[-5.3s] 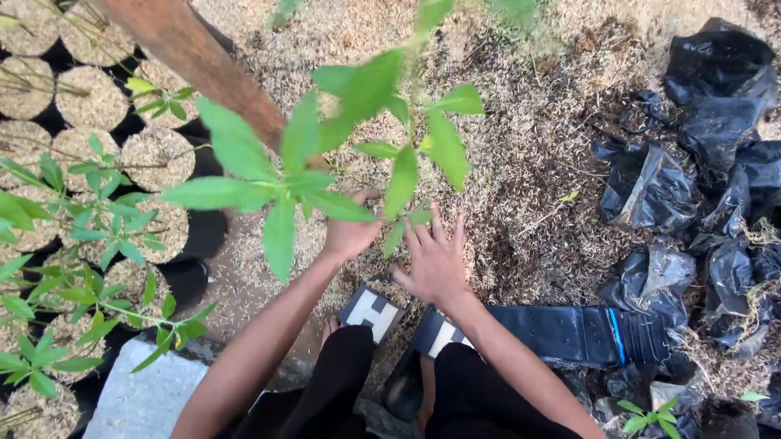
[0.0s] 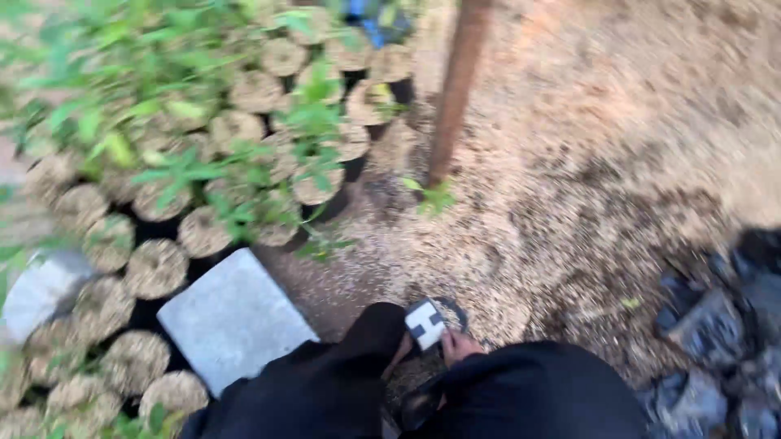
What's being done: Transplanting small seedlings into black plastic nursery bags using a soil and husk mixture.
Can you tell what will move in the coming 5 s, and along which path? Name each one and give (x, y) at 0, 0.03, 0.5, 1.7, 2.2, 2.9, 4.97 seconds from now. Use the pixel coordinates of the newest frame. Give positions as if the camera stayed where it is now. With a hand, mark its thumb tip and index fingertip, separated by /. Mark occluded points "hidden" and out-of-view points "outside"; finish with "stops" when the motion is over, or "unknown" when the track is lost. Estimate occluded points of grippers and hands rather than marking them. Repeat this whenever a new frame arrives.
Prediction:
left hand: (336, 302)/(334, 292) (355, 307)/(353, 297) (378, 298)/(387, 289) (484, 255)/(485, 254) (435, 271)/(439, 264) (405, 305)/(414, 303) unknown
right hand: (446, 332)/(450, 328) (448, 335)/(453, 332) (479, 359)/(486, 379) (438, 357)/(437, 353) (456, 362)/(456, 361) (459, 366)/(462, 368) (459, 365)/(461, 367)

